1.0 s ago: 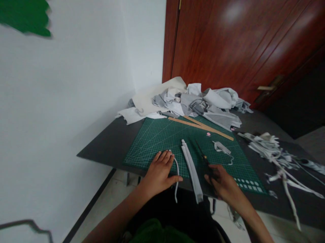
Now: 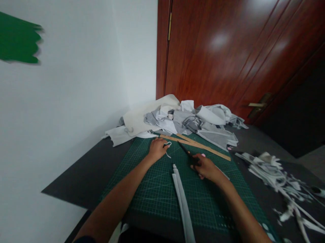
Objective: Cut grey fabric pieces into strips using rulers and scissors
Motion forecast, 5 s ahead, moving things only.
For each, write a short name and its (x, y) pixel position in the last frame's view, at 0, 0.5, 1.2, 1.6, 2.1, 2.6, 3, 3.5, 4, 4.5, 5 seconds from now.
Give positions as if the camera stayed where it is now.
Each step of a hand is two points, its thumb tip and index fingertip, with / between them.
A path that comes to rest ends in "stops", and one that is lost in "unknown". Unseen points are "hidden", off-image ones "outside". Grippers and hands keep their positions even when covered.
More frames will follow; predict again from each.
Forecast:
grey rectangular fabric piece: (183, 202) (183, 202) (183, 202) (185, 206) (189, 167) (184, 162) (192, 165) (180, 157) (190, 164) (193, 167) (193, 165)
thin grey fabric strip: (168, 148) (172, 152) (188, 159) (212, 165) (243, 173) stops
left hand: (169, 146)/(168, 146) (170, 148)/(170, 149) (185, 156)/(184, 162) (182, 187)/(186, 176) (179, 154)/(173, 157) (181, 152)/(178, 143) (188, 168)/(189, 165) (187, 159)/(188, 157) (191, 160)/(189, 157) (188, 158)/(185, 156) (182, 152)/(175, 153)
right hand: (192, 166)/(191, 159) (203, 173)/(196, 163) (184, 163)/(183, 157) (237, 148)/(236, 149) (199, 154)/(197, 151) (187, 160)/(186, 165) (191, 157)/(190, 161) (188, 165)/(190, 155) (191, 163)/(187, 162) (196, 159)/(191, 159) (200, 160)/(198, 156)

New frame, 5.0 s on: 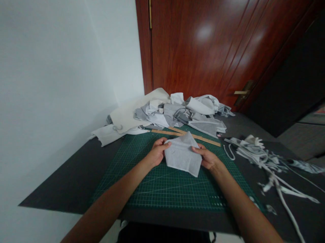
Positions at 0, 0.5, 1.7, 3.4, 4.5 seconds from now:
grey rectangular fabric piece: (183, 154) (180, 148) (177, 152) (178, 151) (174, 151)
left hand: (173, 143)/(166, 145) (167, 140)/(166, 138) (174, 143)/(171, 144) unknown
right hand: (191, 149)/(189, 145) (193, 147)/(191, 141) (178, 158)/(173, 153) (193, 148)/(198, 149) (194, 148)/(194, 153)

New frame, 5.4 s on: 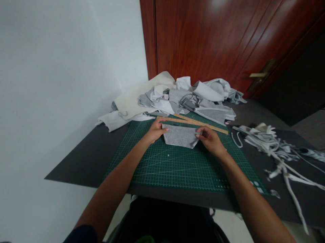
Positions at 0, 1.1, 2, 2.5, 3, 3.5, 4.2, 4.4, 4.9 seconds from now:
grey rectangular fabric piece: (180, 136) (184, 130) (189, 126) (186, 129) stops
left hand: (170, 130)/(166, 122) (168, 124)/(162, 120) (175, 132)/(175, 122) (170, 130)/(174, 127) (173, 126)/(170, 126) (178, 128)/(171, 128) (166, 118)/(165, 124) (166, 119)/(165, 123) (165, 120)/(164, 120)
right hand: (196, 135)/(198, 132) (201, 127)/(202, 128) (205, 124)/(207, 131) (204, 124)/(204, 130) (199, 128)/(200, 133) (203, 127)/(201, 132) (207, 125)/(209, 128) (209, 124)/(211, 125) (207, 125)/(208, 125)

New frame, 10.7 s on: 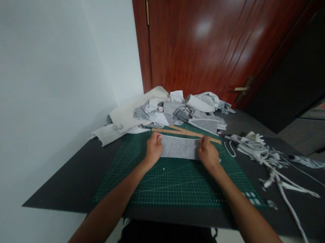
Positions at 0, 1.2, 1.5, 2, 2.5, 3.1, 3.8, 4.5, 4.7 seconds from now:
grey rectangular fabric piece: (180, 147) (181, 159) (180, 157) (179, 151) (179, 147) (176, 148) (176, 150) (177, 157) (179, 162)
left hand: (160, 136)/(162, 138) (180, 149)/(182, 151) (181, 149)/(182, 149) (180, 147)/(182, 146) (176, 144)/(177, 144) (171, 140)/(174, 141) (168, 140)/(172, 141) (175, 145)/(178, 146) (180, 151)/(184, 152)
right hand: (201, 141)/(200, 141) (181, 149)/(183, 151) (182, 149)/(181, 150) (182, 152)/(176, 147) (181, 153)/(174, 148) (181, 157)/(182, 150) (182, 148)/(188, 150) (179, 153)/(182, 143) (179, 155)/(181, 153)

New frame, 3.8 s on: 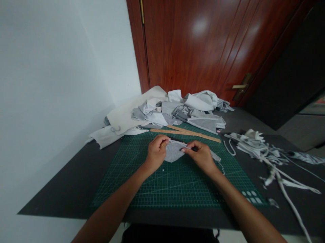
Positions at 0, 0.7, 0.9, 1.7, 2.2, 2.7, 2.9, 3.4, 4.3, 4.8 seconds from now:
grey rectangular fabric piece: (175, 151) (176, 158) (179, 162) (191, 152) (188, 153) (185, 155) (183, 156) (184, 155) (182, 171) (177, 151)
left hand: (167, 140)/(170, 141) (174, 146)/(177, 146) (179, 151)/(183, 153) (184, 156)/(187, 150) (185, 169)/(186, 167) (188, 159)/(184, 149) (184, 151)/(179, 152) (181, 148)/(175, 143) (186, 157)/(176, 159) (175, 143)/(167, 148)
right hand: (181, 148)/(187, 150) (178, 153)/(181, 144) (178, 156)/(180, 153) (205, 139)/(202, 144) (200, 140)/(198, 144) (194, 141)/(192, 147) (192, 143)/(190, 148) (193, 142)/(191, 147) (180, 151)/(182, 156) (185, 144)/(187, 149)

